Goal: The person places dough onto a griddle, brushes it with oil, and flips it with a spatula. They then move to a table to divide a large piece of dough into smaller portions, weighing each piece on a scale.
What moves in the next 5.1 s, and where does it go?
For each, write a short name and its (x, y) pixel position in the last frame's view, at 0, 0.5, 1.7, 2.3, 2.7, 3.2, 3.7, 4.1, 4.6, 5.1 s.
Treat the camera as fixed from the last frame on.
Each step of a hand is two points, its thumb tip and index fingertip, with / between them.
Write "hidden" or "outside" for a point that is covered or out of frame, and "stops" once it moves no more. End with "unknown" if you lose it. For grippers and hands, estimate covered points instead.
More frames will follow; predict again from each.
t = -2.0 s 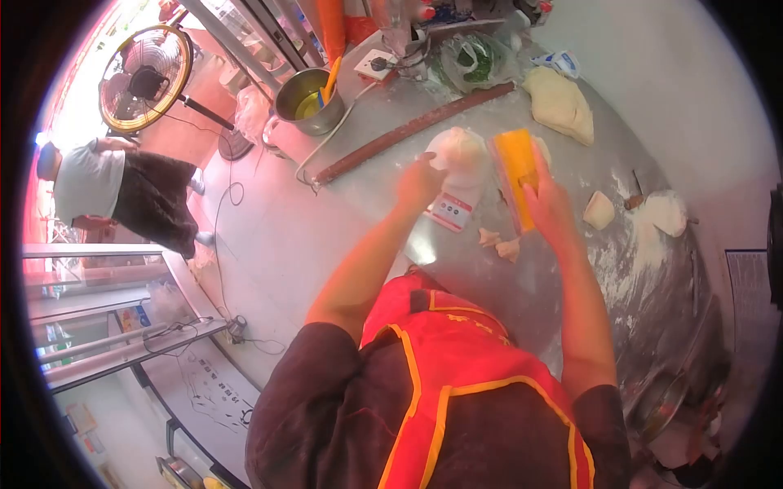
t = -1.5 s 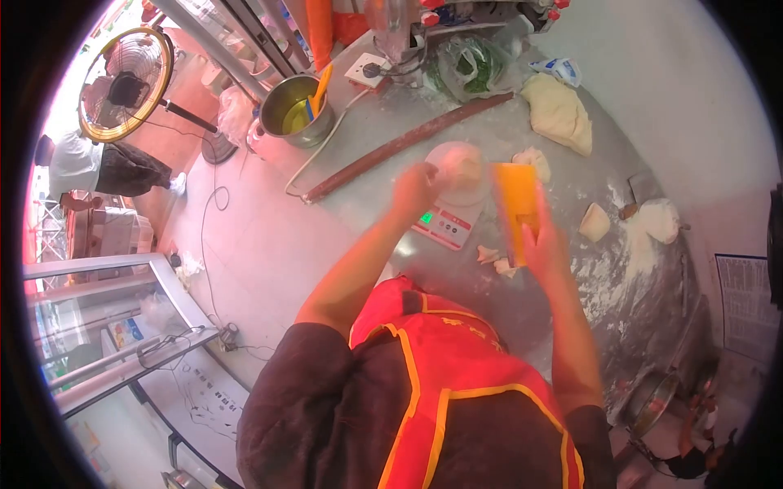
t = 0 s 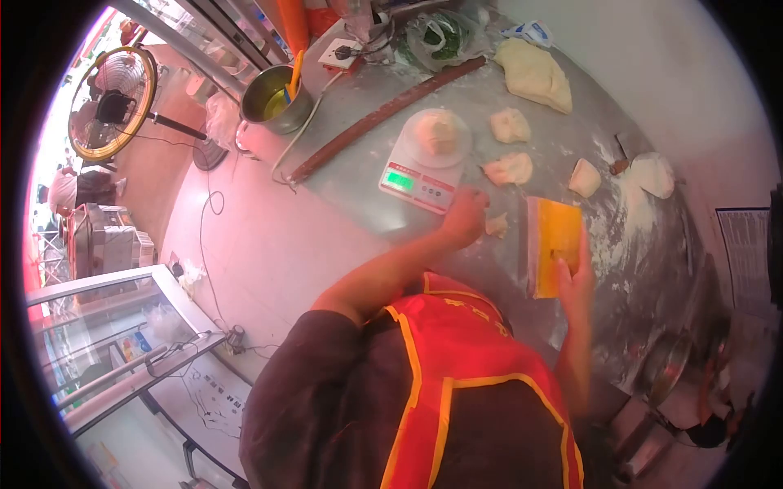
yellow dough scraper: (554, 244) (553, 252) (611, 318) (603, 291) (573, 244) (473, 148) (445, 128) (424, 132) (498, 187) (535, 204)
small pale dough portion: (584, 178) (584, 178) (594, 183) (497, 127) (441, 134) (429, 131) (431, 132) (442, 132) stops
left hand: (485, 217)/(487, 208) (499, 231)/(507, 211) (590, 187)/(601, 166) (510, 133)/(491, 120) (431, 123)/(412, 114) (403, 134)/(392, 129) (430, 140)/(419, 135) (421, 140)/(412, 146) (375, 137)/(373, 134) (442, 186)/(449, 175)
right hand: (567, 262)/(585, 225) (562, 272)/(581, 237) (602, 338)/(629, 325) (600, 311)/(627, 289) (579, 270)/(603, 238) (495, 171)/(499, 123) (471, 162)/(464, 116) (446, 163)/(435, 121) (514, 207)/(523, 162) (548, 223)/(563, 180)

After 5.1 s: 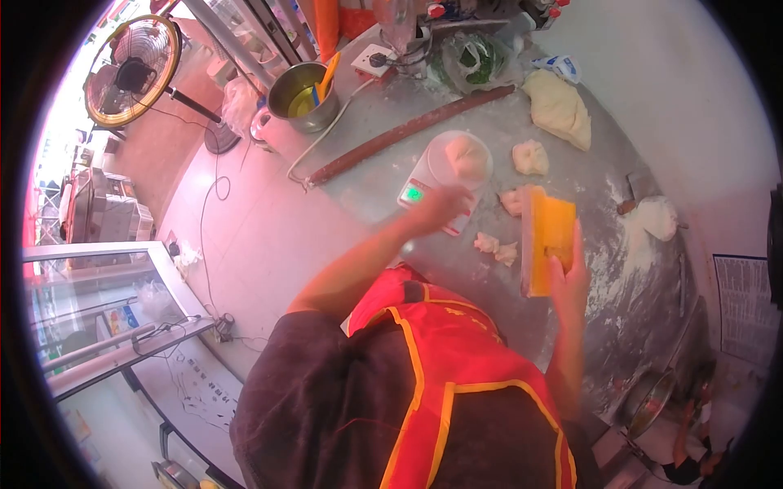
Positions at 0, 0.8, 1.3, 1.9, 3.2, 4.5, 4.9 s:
yellow dough scraper: (549, 241) (537, 295) (563, 313) (607, 228) (617, 169) stops
white digital kitchen scale: (447, 181) (447, 181) (447, 181) (447, 181) (447, 181) (446, 179) (374, 118)
small dough scraps: (497, 248) (497, 250) (535, 147) hidden hidden hidden hidden
left hand: (462, 211)/(469, 201) (507, 267)/(519, 250) (550, 157)/(547, 146) (587, 129)/(590, 109) (497, 186)/(502, 165) (413, 172)/(414, 174) (342, 117)/(344, 121)
right hand: (559, 260)/(578, 222) (544, 309)/(566, 280) (571, 332)/(596, 311) (618, 234)/(631, 233) (581, 199)/(580, 184) (461, 214)/(466, 206) (528, 237)/(551, 220)

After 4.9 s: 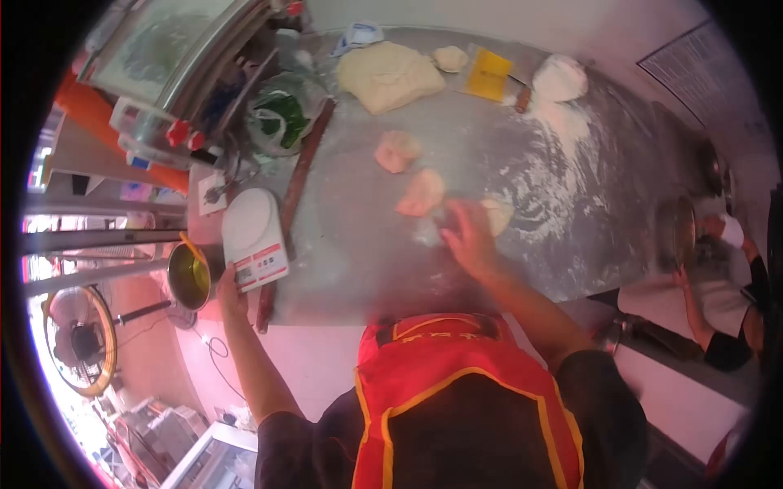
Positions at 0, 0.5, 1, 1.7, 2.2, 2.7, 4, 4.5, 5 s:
round dough portion: (494, 215) (455, 240) (424, 260) (415, 262) (414, 264) (413, 263) (367, 300) (359, 312) (536, 219)
left hand: (232, 267)/(237, 265) (458, 234)/(452, 226) (431, 249)/(423, 241) (418, 253)/(416, 245) (416, 254)/(415, 246) (413, 253)/(413, 246) (358, 290)/(368, 280) (346, 308)/(354, 294) (414, 272)/(390, 247)
right hand: (446, 233)/(454, 202) (476, 257)/(483, 219) (525, 197)/(531, 188) (526, 187)/(523, 186) (523, 190)/(517, 186) (524, 205)/(527, 187) (499, 239)/(498, 212) (424, 265)/(420, 239) (535, 220)/(544, 207)

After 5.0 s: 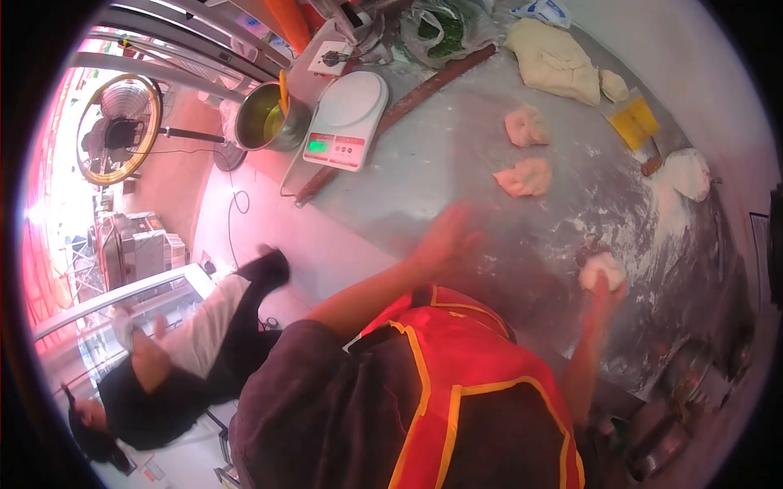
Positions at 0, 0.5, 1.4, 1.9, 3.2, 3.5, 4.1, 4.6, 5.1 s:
round dough portion: (602, 273) (619, 272) (603, 258) (580, 253) (516, 243) stops
oblong dough portion: (524, 177) (524, 177) (524, 177) (524, 177) (613, 237) (622, 227) (615, 208) (559, 200) (566, 184)
left hand: (479, 241)/(473, 203) (336, 214)/(315, 206) (500, 218)/(503, 194) (581, 253)/(593, 233) (480, 190)/(479, 171) (483, 190)/(481, 169) (487, 189)/(486, 168) (560, 197)/(567, 177) (560, 183)/(565, 171)
right hand: (603, 272)/(615, 267) (611, 271)/(630, 265) (596, 262)/(612, 248) (580, 251)/(599, 240) (609, 244)/(623, 237) (626, 227)/(642, 221) (607, 216)/(620, 202) (562, 198)/(579, 181) (566, 184)/(577, 169)

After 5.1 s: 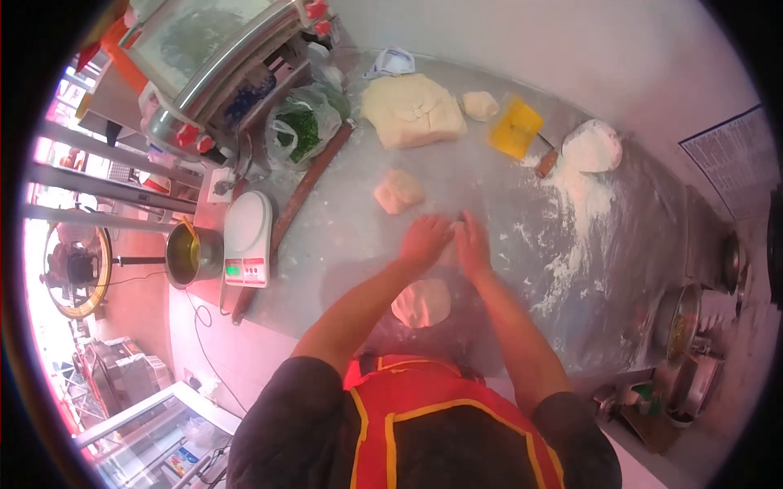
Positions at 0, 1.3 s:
oblong dough portion: (453, 230) (361, 246)
squarish dough portion: (399, 191) (559, 249)
left hand: (444, 233)/(446, 219) (423, 246)/(420, 225)
right hand: (452, 230)/(460, 210) (573, 236)/(590, 230)

